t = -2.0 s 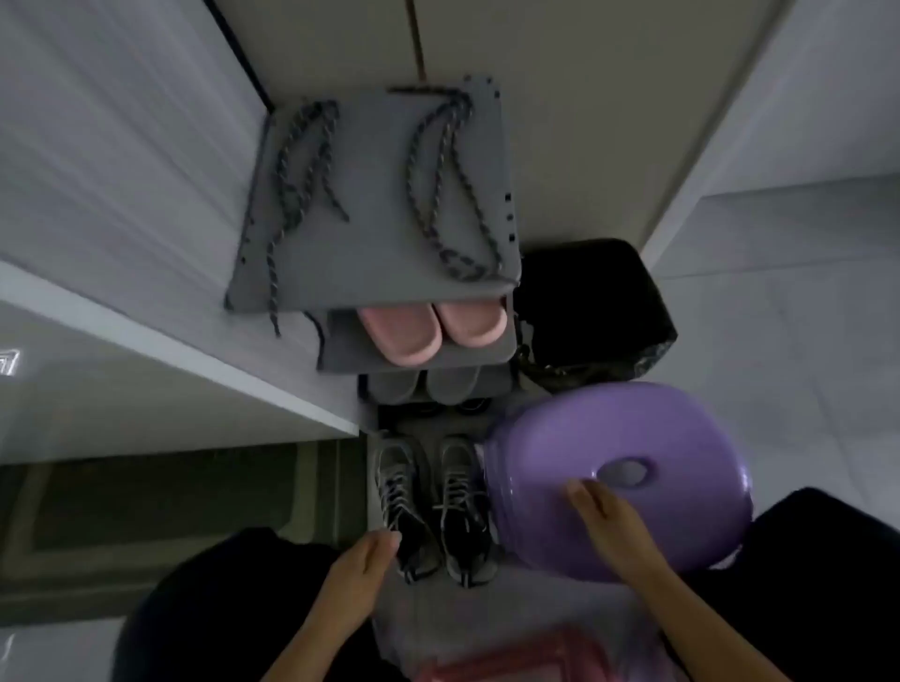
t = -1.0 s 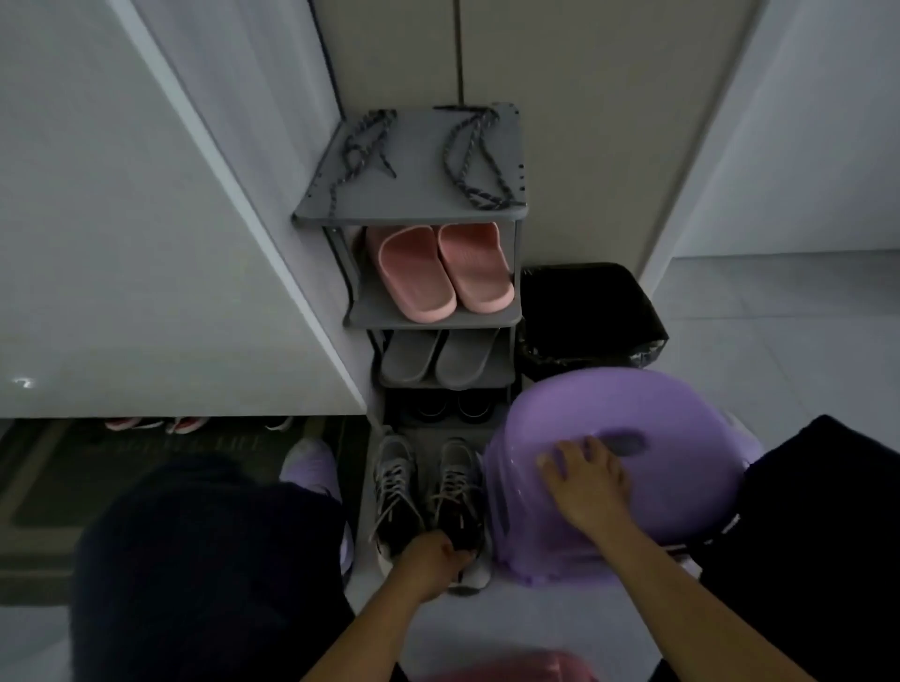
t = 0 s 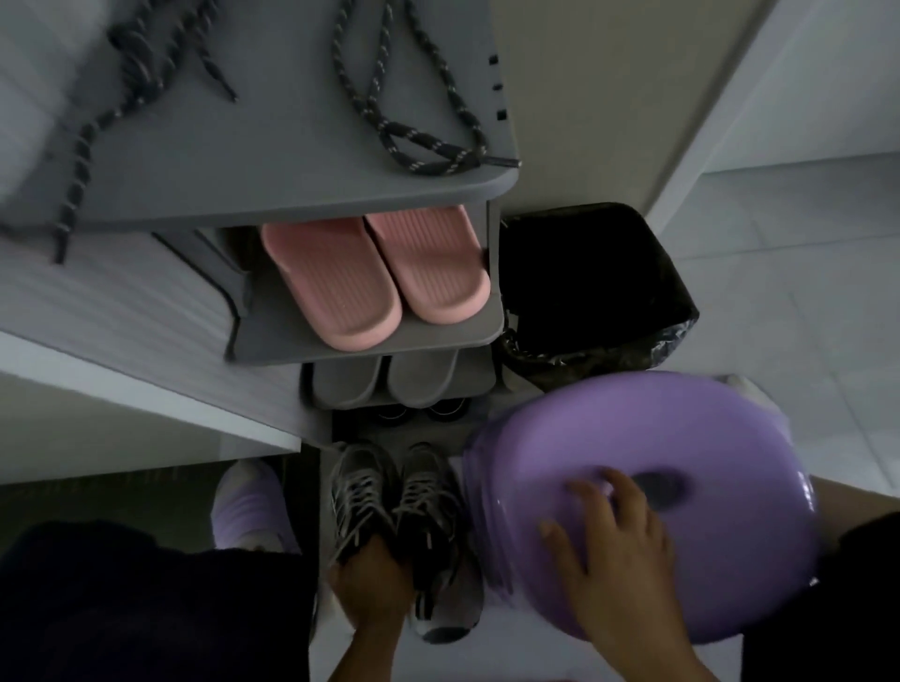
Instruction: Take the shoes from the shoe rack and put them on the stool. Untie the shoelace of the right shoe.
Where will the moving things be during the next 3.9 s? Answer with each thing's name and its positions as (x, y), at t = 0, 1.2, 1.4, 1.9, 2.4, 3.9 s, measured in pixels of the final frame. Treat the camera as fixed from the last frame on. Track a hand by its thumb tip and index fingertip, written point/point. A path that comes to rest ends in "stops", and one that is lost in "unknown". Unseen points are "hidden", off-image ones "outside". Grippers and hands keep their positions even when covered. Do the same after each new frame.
purple plastic stool: (644, 503) outside stops
gray laced sneaker: (366, 523) (375, 571) (378, 583) (377, 611) (392, 631) outside
gray laced sneaker: (437, 537) (522, 579) (529, 570) (535, 593) (557, 633) (595, 654)
left hand: (408, 560)/(385, 549) (489, 676)/(443, 679) (478, 608)/(434, 637) outside outside (655, 610)/(632, 640)
right hand: (544, 517)/(569, 499) (572, 505)/(531, 500) (577, 509)/(549, 512) (595, 506)/(609, 556) (567, 548)/(585, 532) (626, 445)/(645, 468)

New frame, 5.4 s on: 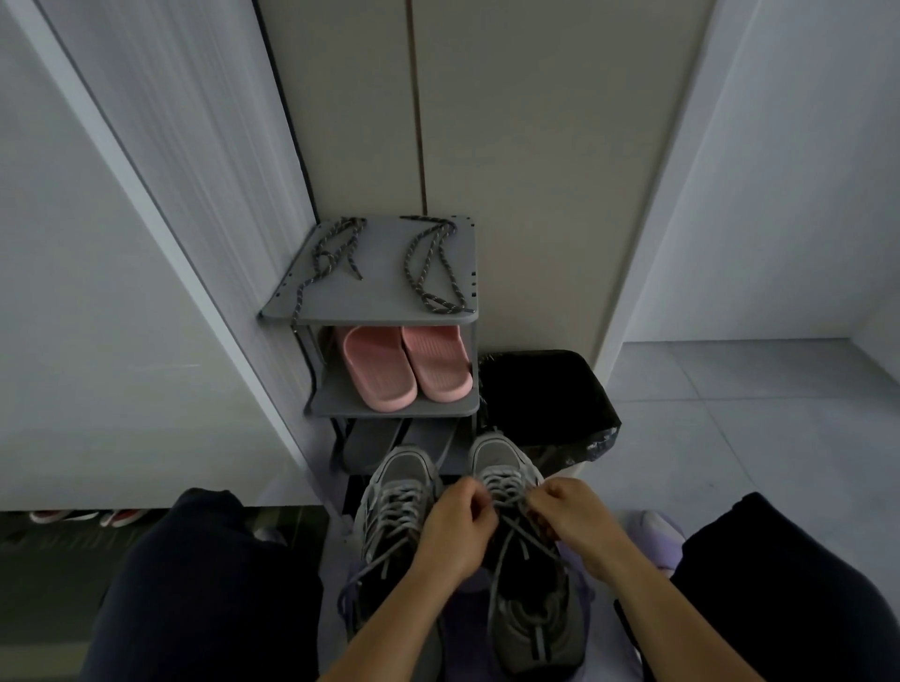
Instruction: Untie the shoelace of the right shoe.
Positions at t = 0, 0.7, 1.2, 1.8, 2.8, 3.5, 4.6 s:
gray laced sneaker: (526, 555) (503, 552) (499, 546) (499, 539) (500, 542) (501, 553) (499, 555)
left hand: (495, 502)/(493, 508) (480, 474)/(473, 481) (467, 465)/(459, 473) (481, 477)/(468, 486) (464, 468)/(460, 484) (444, 473)/(451, 496) (397, 482)/(374, 522)
right hand: (522, 496)/(540, 510) (524, 489)/(531, 498) (528, 481)/(526, 492) (506, 499)/(518, 506) (527, 475)/(542, 486) (565, 474)/(560, 485) (501, 499)/(525, 516)

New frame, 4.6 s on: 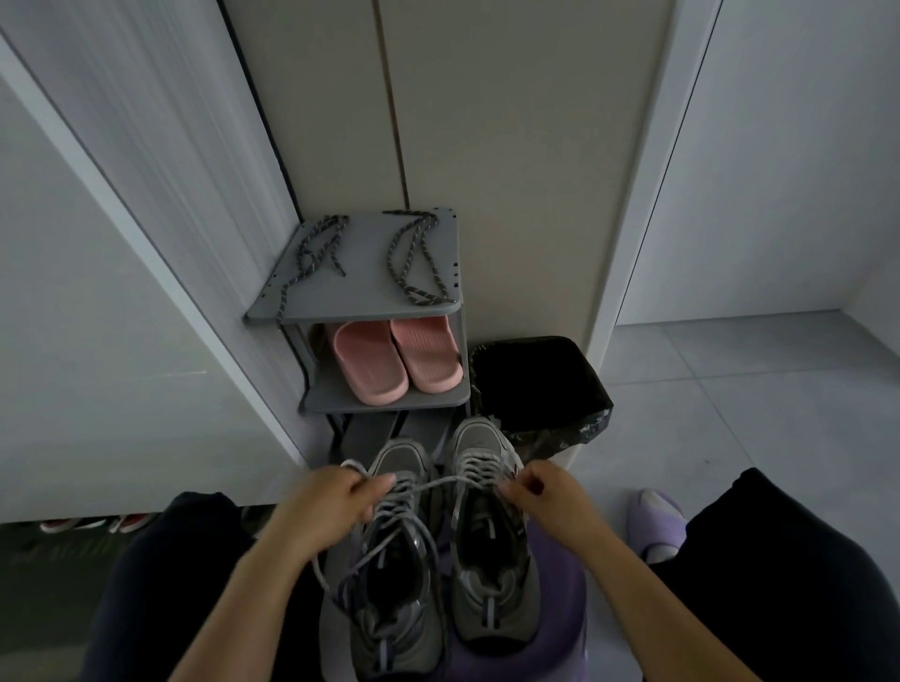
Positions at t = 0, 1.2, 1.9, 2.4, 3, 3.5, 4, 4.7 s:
gray laced sneaker: (491, 537) (494, 536) (525, 547) (520, 538) (518, 539) (508, 536) (506, 536) (502, 531)
left hand: (388, 472)/(368, 512) (479, 463)/(469, 474) (497, 473)/(486, 485) (475, 463)/(468, 473) (477, 459)/(471, 470) (484, 469)/(482, 476) (482, 464)/(480, 477) (438, 420)/(444, 431)
right hand: (492, 484)/(516, 498) (496, 473)/(507, 486) (535, 475)/(537, 491) (549, 461)/(545, 483) (555, 453)/(545, 475) (525, 471)/(525, 485) (523, 465)/(523, 479) (515, 476)/(525, 488)

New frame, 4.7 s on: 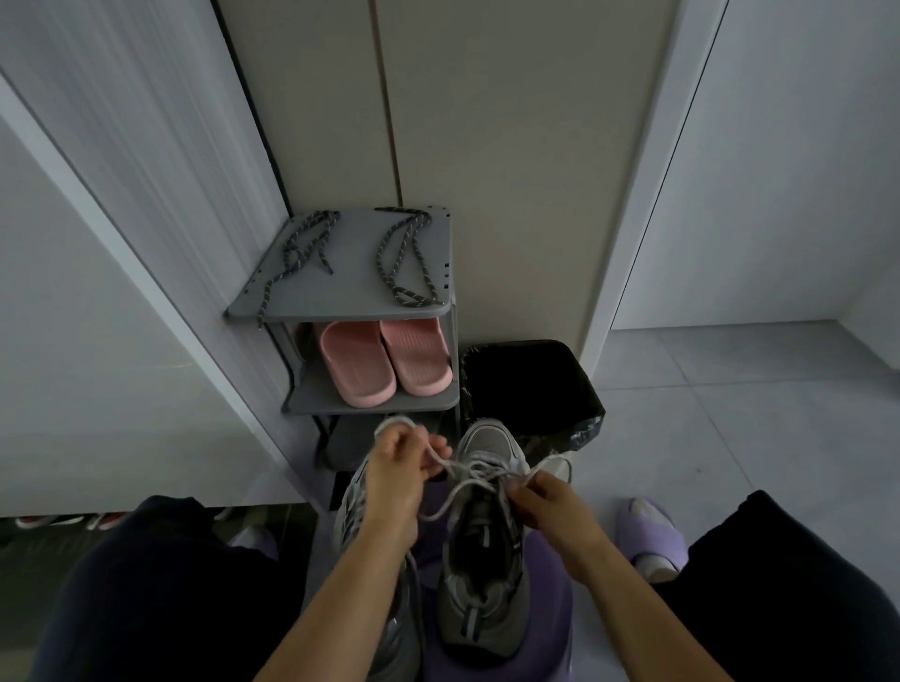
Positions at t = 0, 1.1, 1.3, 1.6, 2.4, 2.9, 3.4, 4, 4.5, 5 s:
gray laced sneaker: (485, 543) (501, 569) (506, 572) (504, 575) (502, 564) (506, 560) (504, 560) (503, 559) (498, 553) (497, 551)
left hand: (423, 426)/(429, 437) (484, 555)/(469, 535) (485, 562)/(468, 541) (488, 562)/(467, 547) (464, 495)/(477, 473) (487, 509)/(481, 513) (477, 491)/(471, 490) (478, 492)/(467, 492) (466, 481)/(455, 491) (462, 477)/(453, 494)
right hand: (501, 485)/(512, 498) (544, 482)/(545, 497) (539, 504)/(541, 520) (521, 505)/(520, 516) (521, 489)/(537, 522) (513, 504)/(521, 514) (515, 503)/(524, 507) (512, 504)/(521, 511) (512, 489)/(516, 515) (516, 491)/(519, 509)

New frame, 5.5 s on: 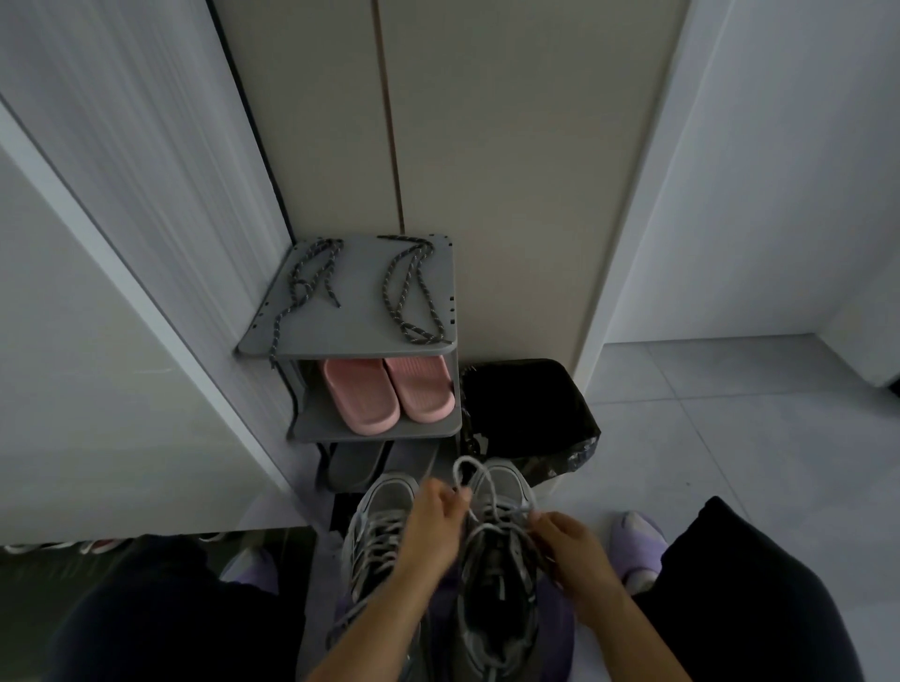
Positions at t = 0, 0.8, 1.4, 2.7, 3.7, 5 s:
left hand: (464, 484)/(459, 502) (443, 480)/(451, 490) (410, 447)/(419, 460) (478, 548)/(474, 527) (491, 551)/(469, 528) (464, 517)/(487, 490)
right hand: (525, 511)/(521, 532) (538, 508)/(522, 525) (551, 506)/(539, 524) (564, 491)/(560, 498) (546, 516)/(539, 528) (521, 536)/(516, 539)

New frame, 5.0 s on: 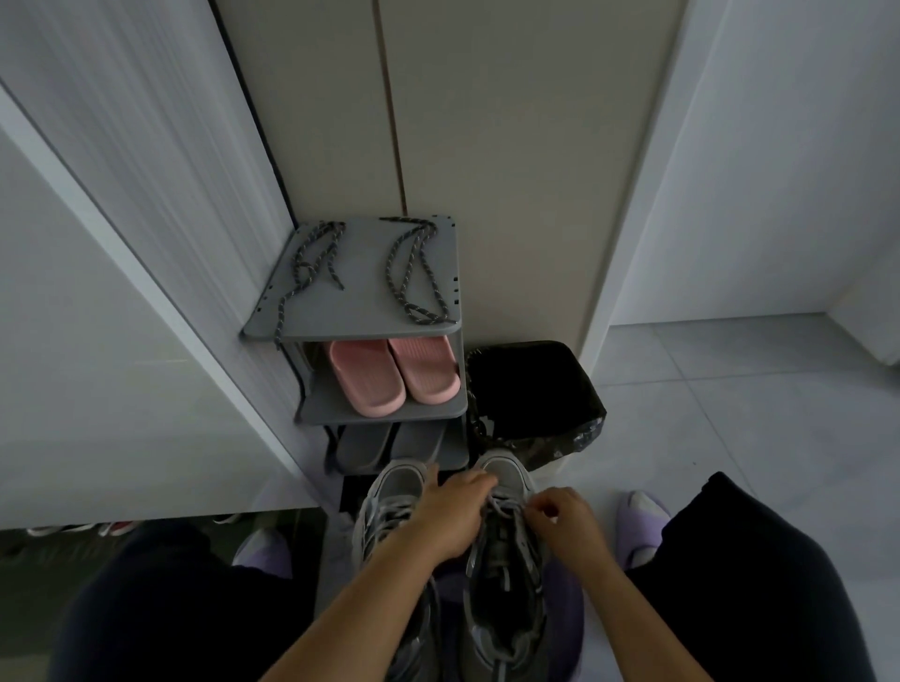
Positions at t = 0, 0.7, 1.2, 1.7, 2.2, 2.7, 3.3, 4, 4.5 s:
left hand: (471, 496)/(493, 469) (498, 500)/(490, 503) (477, 497)/(475, 496) (485, 490)/(472, 503) (478, 486)/(476, 492) (478, 494)/(468, 494) (444, 455)/(435, 470) (484, 484)/(477, 493) (481, 477)/(473, 487)
right hand: (527, 514)/(522, 516) (515, 507)/(516, 508) (521, 501)/(519, 510) (508, 512)/(513, 518) (518, 503)/(522, 512) (521, 505)/(527, 515) (552, 489)/(550, 498) (529, 493)/(535, 512) (517, 486)/(516, 496)

